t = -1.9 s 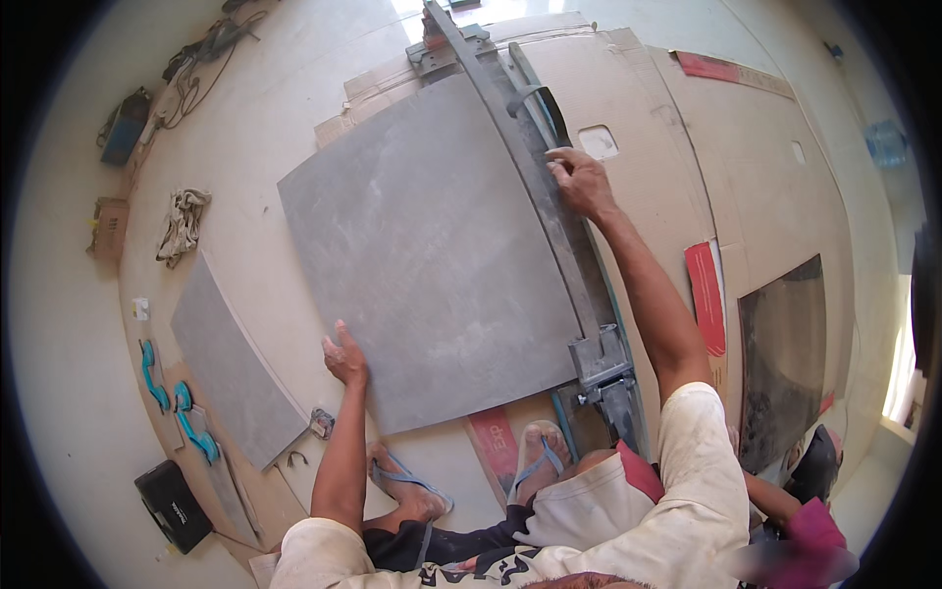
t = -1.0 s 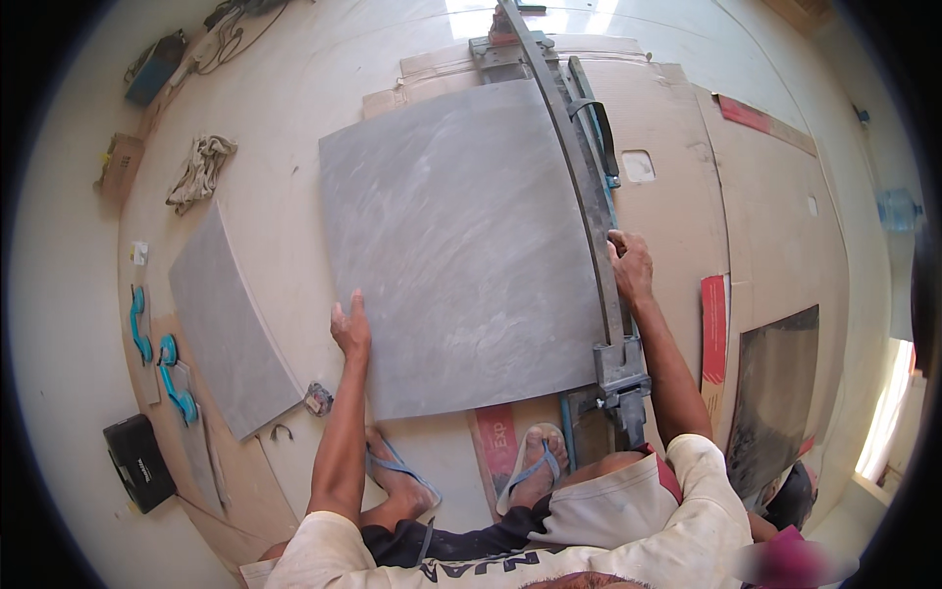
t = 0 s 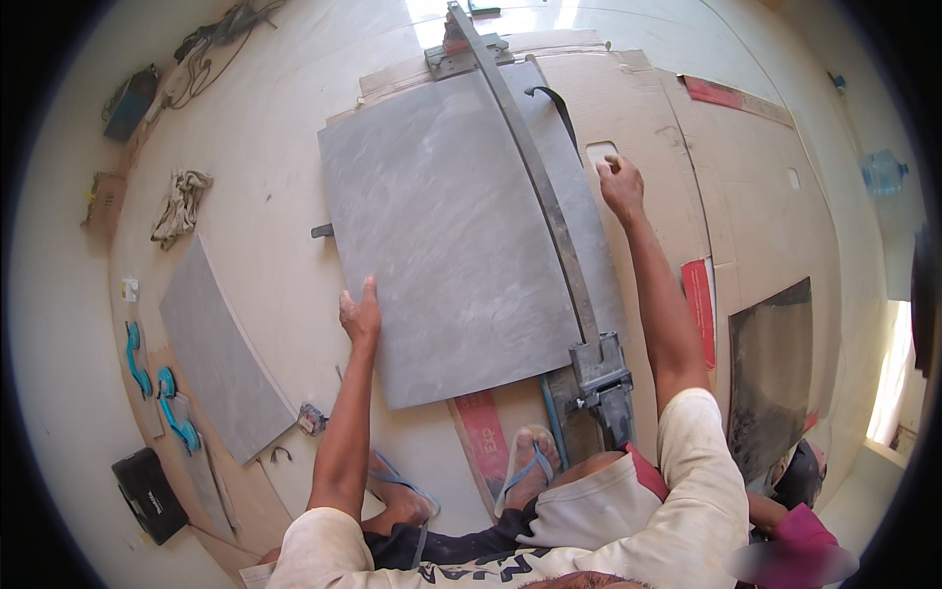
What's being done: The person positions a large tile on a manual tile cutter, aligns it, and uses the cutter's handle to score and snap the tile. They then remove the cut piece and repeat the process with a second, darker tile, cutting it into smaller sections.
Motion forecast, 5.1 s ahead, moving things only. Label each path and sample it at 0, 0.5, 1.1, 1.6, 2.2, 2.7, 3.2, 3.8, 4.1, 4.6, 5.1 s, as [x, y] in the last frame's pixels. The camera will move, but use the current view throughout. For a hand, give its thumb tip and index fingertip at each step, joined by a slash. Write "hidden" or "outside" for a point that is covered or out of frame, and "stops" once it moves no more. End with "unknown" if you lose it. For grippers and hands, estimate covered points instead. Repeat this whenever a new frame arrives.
tile cutter swing-out support arm: [556, 100] [559, 98] [611, 154] [637, 160] stops
left hand: [370, 279]/[344, 291] [370, 283]/[347, 298] [366, 288]/[343, 305] [368, 280]/[344, 295] [390, 282]/[361, 298] [389, 289]/[368, 306] [388, 287]/[376, 309] [383, 279]/[364, 298] stops
right hand: [598, 162]/[607, 157] [558, 111]/[563, 121] [628, 135]/[629, 152] [610, 205]/[611, 219] [616, 234]/[618, 240] [616, 238]/[618, 248] [616, 232]/[618, 243] [612, 230]/[615, 240] stops

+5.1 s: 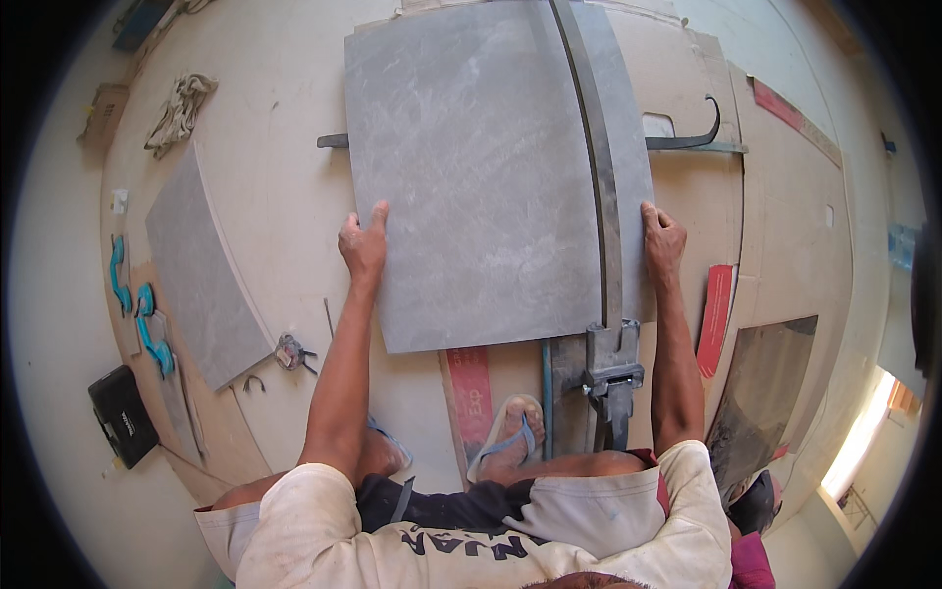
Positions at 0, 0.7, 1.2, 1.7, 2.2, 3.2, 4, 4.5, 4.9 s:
large gray tile: [493, 169] [492, 184] [493, 204] [496, 196] [487, 190] [501, 206] [489, 208] stops
tile cutter lever handle with sliding carriage: [617, 395] [617, 395] [617, 395] [617, 397] [618, 411] [599, 482] stops
left hand: [384, 204]/[365, 224] [381, 208]/[366, 231] [387, 197]/[368, 211] [381, 193]/[353, 204] [379, 190]/[355, 200] [382, 182]/[362, 190] [375, 183]/[353, 190] [373, 183]/[363, 187] [373, 183]/[366, 184]
right hand: [647, 203]/[646, 221] [645, 204]/[645, 216] [652, 205]/[657, 202] [629, 420]/[623, 415] [628, 444]/[622, 460] [660, 291]/[654, 286] [641, 282]/[636, 284] stops

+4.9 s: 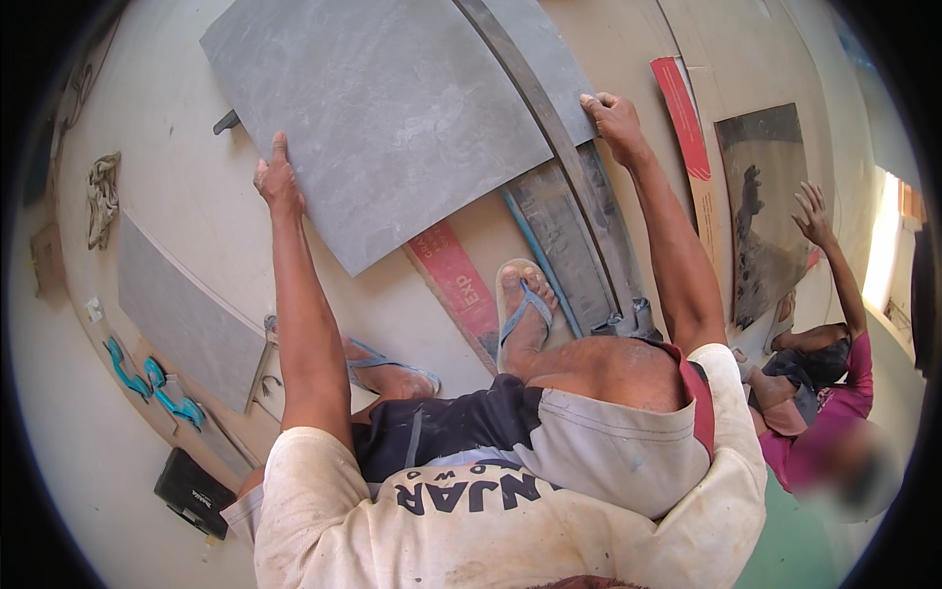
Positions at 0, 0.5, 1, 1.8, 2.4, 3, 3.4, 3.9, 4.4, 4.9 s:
large gray tile: [390, 97] [387, 84] [389, 78] [395, 84] stops
tile cutter lever handle with sliding carriage: [633, 324] [633, 324] [633, 324] [633, 324] [652, 341] [626, 276] [595, 192] [589, 150] [594, 170] [586, 158]
left hand: [280, 135]/[279, 143] [284, 135]/[277, 155] [283, 138]/[283, 147] [272, 132]/[247, 150] [597, 329]/[595, 299] [588, 287]/[577, 254] [565, 227]/[555, 205] [551, 190]/[540, 177] [559, 205]/[548, 192] [555, 203]/[546, 189]
right hand: [581, 98]/[582, 109] [582, 97]/[584, 110] [586, 96]/[586, 108] [662, 202]/[667, 190] [684, 440]/[666, 439] [669, 416]/[667, 408] [666, 404]/[669, 374] [675, 344]/[660, 341] [649, 361]/[644, 354] [644, 341]/[644, 339]

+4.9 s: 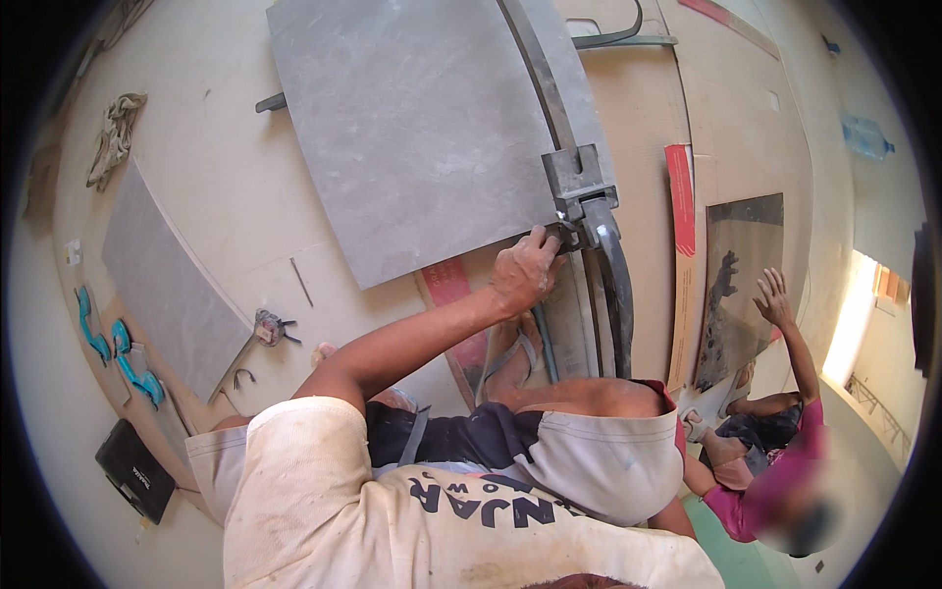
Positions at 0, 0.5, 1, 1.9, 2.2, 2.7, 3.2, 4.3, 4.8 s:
narrow gray tile strip: hidden hidden hidden hidden [570, 74] [570, 74] [570, 74] [563, 67] [666, 71]
tile cutter lever handle with sliding carriage: [603, 228] outside outside outside outside outside [592, 110] [581, 273] [581, 273]
left hand: [559, 259]/[554, 245] outside outside outside outside [341, 60]/[336, 45] [281, 137]/[272, 134] [271, 158]/[271, 172] [270, 170]/[270, 183]
right hand: [616, 390]/[615, 389] [539, 35]/[557, 77] outside/[529, 7] outside outside outside [670, 305]/[656, 309] [576, 106]/[579, 127] [673, 132]/[657, 147]

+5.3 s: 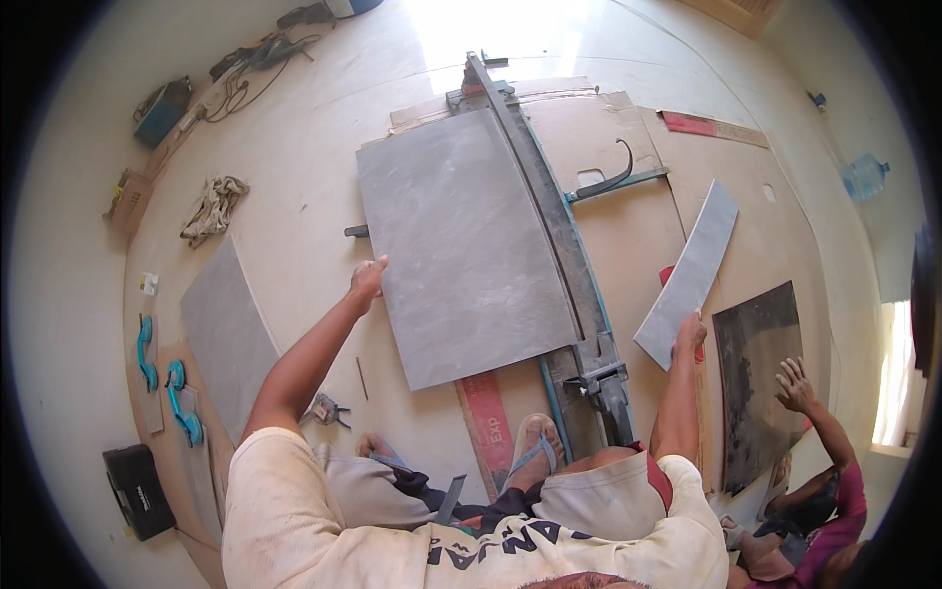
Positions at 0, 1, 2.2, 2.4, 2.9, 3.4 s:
large gray tile: [459, 247] [457, 244] [273, 347] [249, 363] stops
narrow gray tile strip: [692, 277] [659, 269] stops
left hand: [384, 256]/[383, 269] [378, 261]/[387, 280] [222, 366]/[238, 380] [213, 382]/[226, 400] [214, 385]/[223, 401] [223, 384]/[220, 397]
right hand: [700, 309]/[687, 320] [536, 259]/[559, 243] [320, 299]/[332, 299] [287, 325]/[296, 327] [283, 341]/[293, 337] [286, 352]/[294, 342]

